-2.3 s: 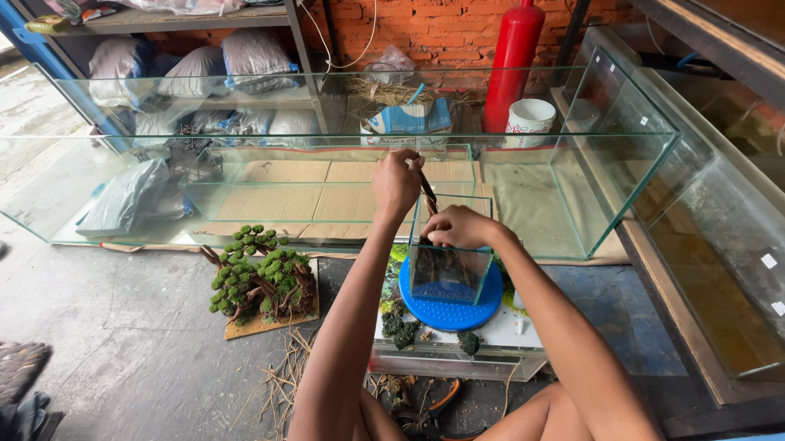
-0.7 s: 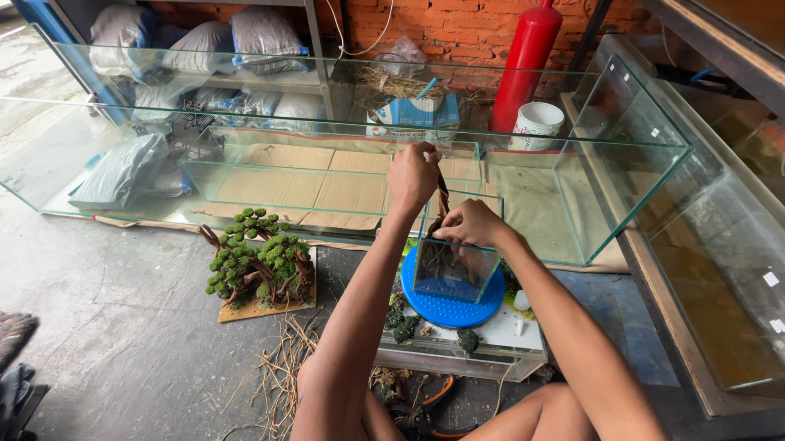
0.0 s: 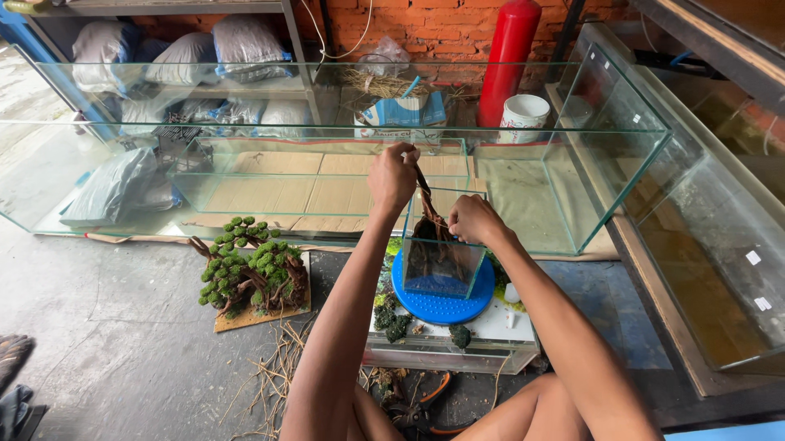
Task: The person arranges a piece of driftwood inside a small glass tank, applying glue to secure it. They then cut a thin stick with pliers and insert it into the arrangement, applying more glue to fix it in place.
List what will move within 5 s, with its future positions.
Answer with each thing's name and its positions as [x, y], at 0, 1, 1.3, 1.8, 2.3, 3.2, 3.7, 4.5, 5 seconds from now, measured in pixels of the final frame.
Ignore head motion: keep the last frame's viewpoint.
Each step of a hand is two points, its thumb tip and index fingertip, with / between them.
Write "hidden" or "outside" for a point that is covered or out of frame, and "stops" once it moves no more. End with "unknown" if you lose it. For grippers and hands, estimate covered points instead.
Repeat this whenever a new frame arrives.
brown driftwood with roots: [430, 216] [431, 219] [431, 219] [431, 219] [430, 218] [426, 215] [429, 212] [434, 202] [448, 211]
long thin twig: hidden hidden hidden hidden hidden [418, 201] [421, 199] [442, 189] [454, 184]
left hand: [416, 154]/[416, 151] [416, 154]/[418, 151] [416, 154]/[418, 151] [415, 154]/[418, 151] [416, 154]/[416, 152] [413, 187]/[410, 190] [412, 182]/[414, 182] [423, 181]/[423, 190] [432, 178]/[432, 173]
right hand: [452, 233]/[451, 236] [445, 235]/[437, 233] [446, 238]/[443, 241] [448, 243]/[452, 238] [444, 237]/[442, 242] [431, 220]/[432, 225] [435, 209]/[432, 214] [443, 217]/[438, 216] [463, 203]/[459, 198]

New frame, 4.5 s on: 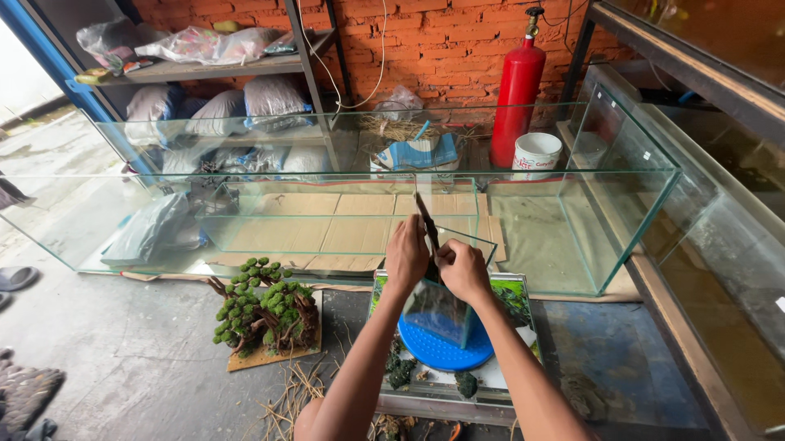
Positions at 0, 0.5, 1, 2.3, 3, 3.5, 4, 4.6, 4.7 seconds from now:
brown driftwood with roots: [433, 243] [447, 251] stops
long thin twig: [439, 230] [452, 224] [441, 222] [439, 209] [437, 205] [437, 203] [436, 198] [426, 198] [420, 202]
left hand: [420, 223]/[421, 231] [430, 219]/[431, 214] [430, 225]/[436, 216] [445, 224]/[442, 234] [444, 216]/[444, 229] stops
right hand: [442, 257]/[438, 255] [461, 242]/[458, 238] [454, 245]/[452, 242] [461, 246]/[457, 240] [476, 247]/[461, 247] [474, 249]/[458, 252] [471, 250]/[459, 256] [469, 248]/[459, 256] [473, 247]/[462, 249]

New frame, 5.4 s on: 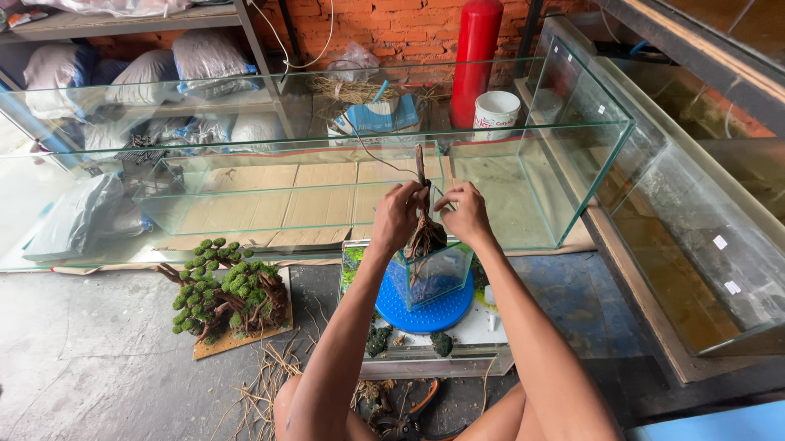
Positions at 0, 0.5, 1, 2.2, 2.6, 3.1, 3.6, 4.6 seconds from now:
small white glue bottle: [489, 295] [489, 295] [489, 295] [481, 229] [457, 216] [448, 216] [444, 215] [461, 209]
right hand: [445, 209]/[435, 208] [449, 213]/[431, 217] [479, 197]/[473, 180] [473, 232]/[474, 229] [454, 224]/[460, 223] [448, 222]/[465, 223] [441, 222]/[462, 224] [457, 214]/[458, 213]

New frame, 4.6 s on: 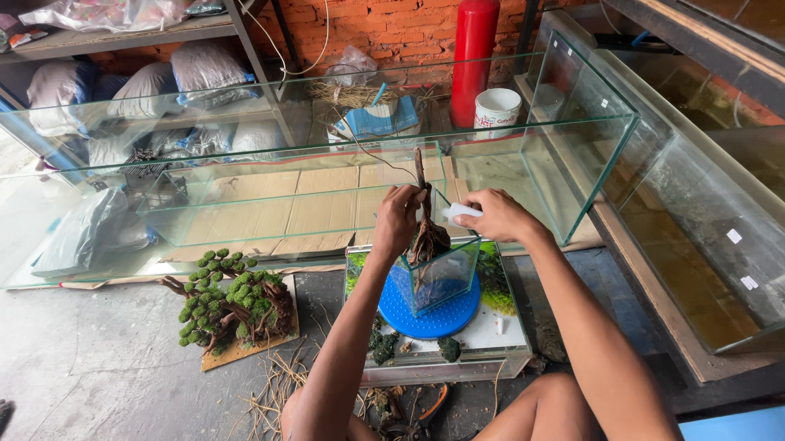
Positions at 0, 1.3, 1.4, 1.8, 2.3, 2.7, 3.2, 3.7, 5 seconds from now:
small white glue bottle: [462, 214] [462, 188] [461, 188] stops
long thin twig: [380, 159] [371, 163] [371, 163] [380, 166] [377, 174] [371, 175] [349, 174] [351, 183] [370, 158]
left hand: [424, 193]/[422, 202] [417, 195]/[417, 202] [416, 194]/[417, 202] [414, 192]/[416, 201] [413, 193]/[414, 203] [410, 192]/[414, 201] [407, 191]/[404, 197] [399, 194]/[398, 201] [414, 191]/[409, 197]
right hand: [458, 219]/[460, 218] [456, 189]/[470, 187] [455, 190]/[469, 188] [453, 192]/[469, 186] [453, 195]/[468, 190] stops

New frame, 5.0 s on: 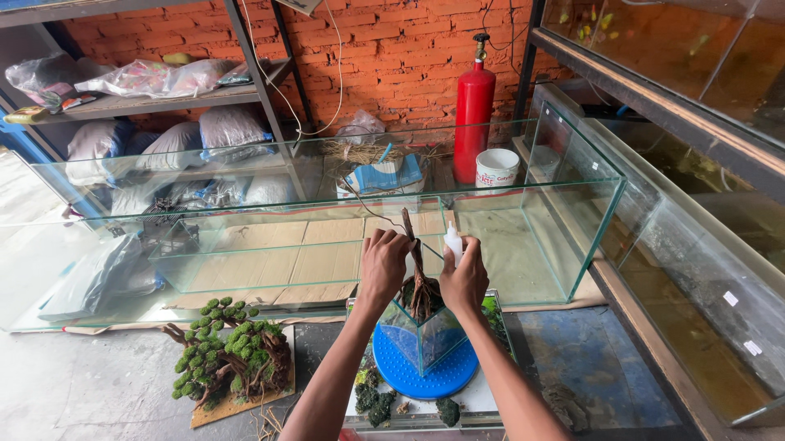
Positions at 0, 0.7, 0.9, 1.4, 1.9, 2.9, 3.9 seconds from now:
small white glue bottle: [453, 244] [452, 244] [452, 244] [454, 242] [510, 286] [495, 359] [491, 355]
long thin twig: [374, 213] [371, 222] [379, 219] [378, 222] [392, 235] [396, 213] [405, 219]
left hand: [415, 244]/[410, 249] [404, 243]/[401, 250] [411, 247]/[405, 253] [419, 262]/[410, 266] [420, 264]/[415, 269] [418, 265]/[418, 267] [430, 270]/[424, 276]
right hand: [449, 250]/[460, 243] [448, 249]/[460, 243] [449, 249]/[461, 242] [450, 248]/[462, 242] [499, 295]/[516, 284] [487, 370]/[497, 344] [428, 259]/[429, 261]

